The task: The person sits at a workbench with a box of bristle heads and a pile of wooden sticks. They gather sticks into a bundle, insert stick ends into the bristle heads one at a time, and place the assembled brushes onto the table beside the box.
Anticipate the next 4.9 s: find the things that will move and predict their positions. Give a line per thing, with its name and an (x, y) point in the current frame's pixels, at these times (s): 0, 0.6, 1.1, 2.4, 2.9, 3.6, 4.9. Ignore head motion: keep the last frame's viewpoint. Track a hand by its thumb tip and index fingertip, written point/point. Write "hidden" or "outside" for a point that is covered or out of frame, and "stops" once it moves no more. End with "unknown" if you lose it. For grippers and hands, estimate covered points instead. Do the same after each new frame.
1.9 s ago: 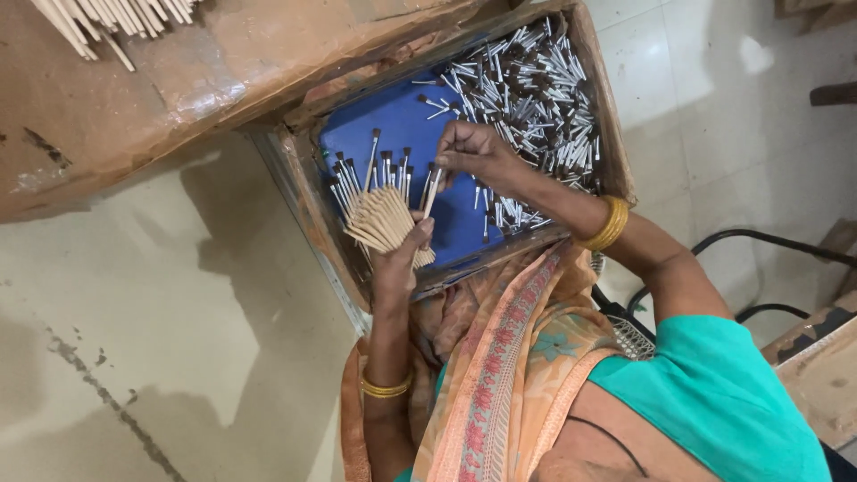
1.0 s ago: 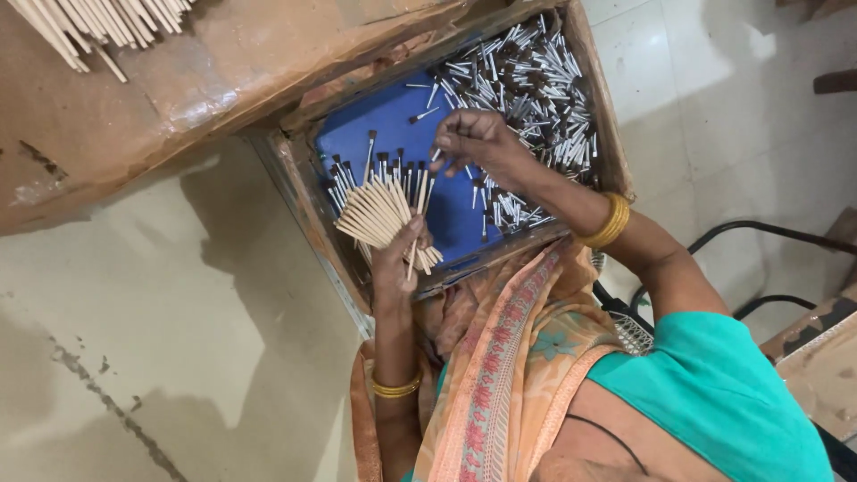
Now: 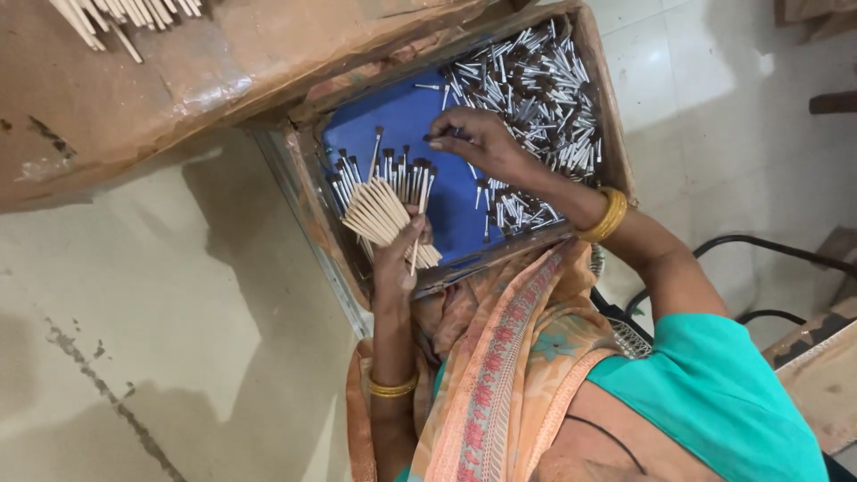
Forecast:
bundle of wooden sticks: (384, 220) (423, 223) (390, 227) (389, 216) (397, 217) (390, 221) (394, 214)
bristle head with metal ferrule: (437, 137) (445, 177) (439, 183) hidden hidden hidden hidden
bristle head with metal ferrule: (428, 86) (428, 86) (428, 86) (445, 157) hidden hidden hidden
left hand: (419, 222)/(414, 209) (436, 225)/(423, 209) (418, 229)/(411, 217) (424, 219)/(423, 211) (434, 223)/(427, 213) (398, 244)/(389, 222) (432, 222)/(429, 214)
right hand: (435, 146)/(435, 142) (447, 161)/(450, 160) (440, 127)/(444, 120) (449, 138)/(447, 145) (450, 155)/(450, 161) (473, 118)/(464, 109) (450, 158)/(448, 163)

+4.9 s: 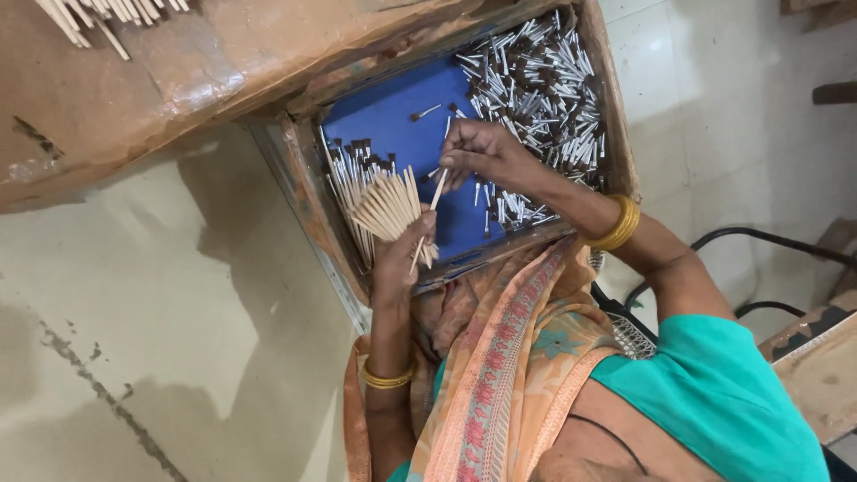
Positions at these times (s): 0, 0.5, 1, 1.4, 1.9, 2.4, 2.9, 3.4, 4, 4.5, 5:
bundle of wooden sticks: (392, 212) (384, 238) (377, 226) (397, 232) (377, 222) (436, 240) (381, 228) (382, 216) (385, 231) (386, 219) (398, 205)
bristle head with metal ferrule: (424, 112) (417, 121) (429, 164) hidden hidden hidden hidden hidden hidden hidden hidden
bristle head with metal ferrule: hidden hidden hidden hidden hidden hidden (435, 126) (443, 164) (456, 181) (456, 181) hidden
wooden stick: hidden hidden hidden hidden hidden hidden hidden (430, 214) (462, 221) stops
left hand: (431, 219)/(428, 211) (411, 238)/(403, 232) (415, 228)/(412, 215) (408, 236)/(398, 225) (412, 224)/(408, 211) (438, 232)/(425, 220) (413, 230)/(402, 219) (421, 221)/(420, 212) (406, 233)/(396, 224) (418, 219)/(403, 207) (432, 212)/(433, 202)
right hand: (448, 153)/(447, 158) (422, 137)/(421, 130) (430, 150)/(430, 154) (437, 175)/(422, 157) (437, 149)/(434, 149) (442, 169)/(441, 168) (442, 142)/(437, 129) (451, 151)/(446, 153) (465, 103)/(459, 90) (465, 85)/(461, 80) (465, 140)/(462, 145)

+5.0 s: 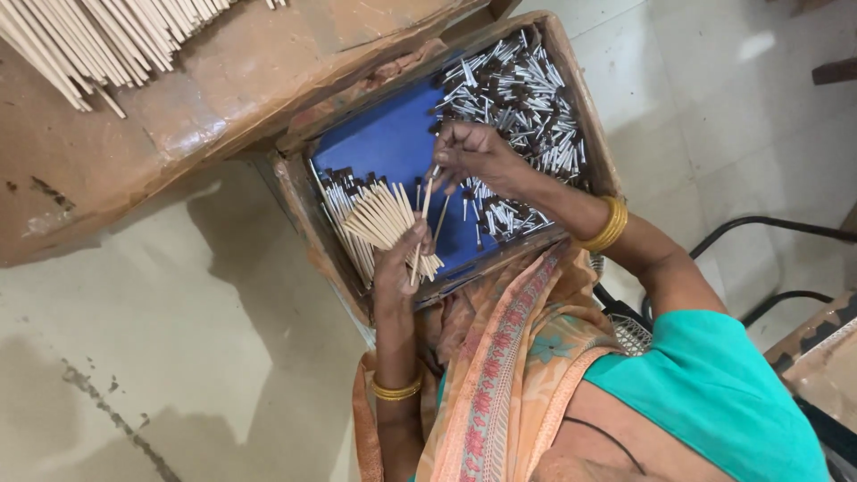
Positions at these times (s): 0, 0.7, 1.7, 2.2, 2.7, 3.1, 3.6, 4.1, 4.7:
bundle of wooden sticks: (387, 224) (446, 238) (397, 226) (385, 252) (364, 252) (375, 239) (441, 247) (371, 245) (376, 240)
bristle head with metal ferrule: hidden hidden hidden (389, 136) (382, 151) (416, 189) hidden hidden hidden
wooden stick: hidden hidden (425, 212) (414, 236) (414, 236) (414, 236) hidden hidden hidden
wooden stick: hidden hidden hidden hidden (393, 243) (413, 234) (424, 212) hidden hidden
wooden stick: hidden hidden hidden hidden hidden hidden hidden (391, 227) (419, 220)
left hand: (420, 227)/(420, 216) (435, 253)/(430, 228) (430, 223)/(423, 211) (408, 251)/(406, 246) (392, 245)/(386, 236) (408, 240)/(409, 233) (433, 257)/(425, 237) (397, 238)/(388, 235) (415, 236)/(411, 228)
right hand: (441, 155)/(439, 159) (459, 111)/(434, 106) (431, 169)/(434, 170) (415, 134)/(399, 127) (388, 155)/(390, 151) (414, 176)/(416, 180) (458, 110)/(445, 92) (426, 117)/(423, 113) (426, 172)/(429, 175)

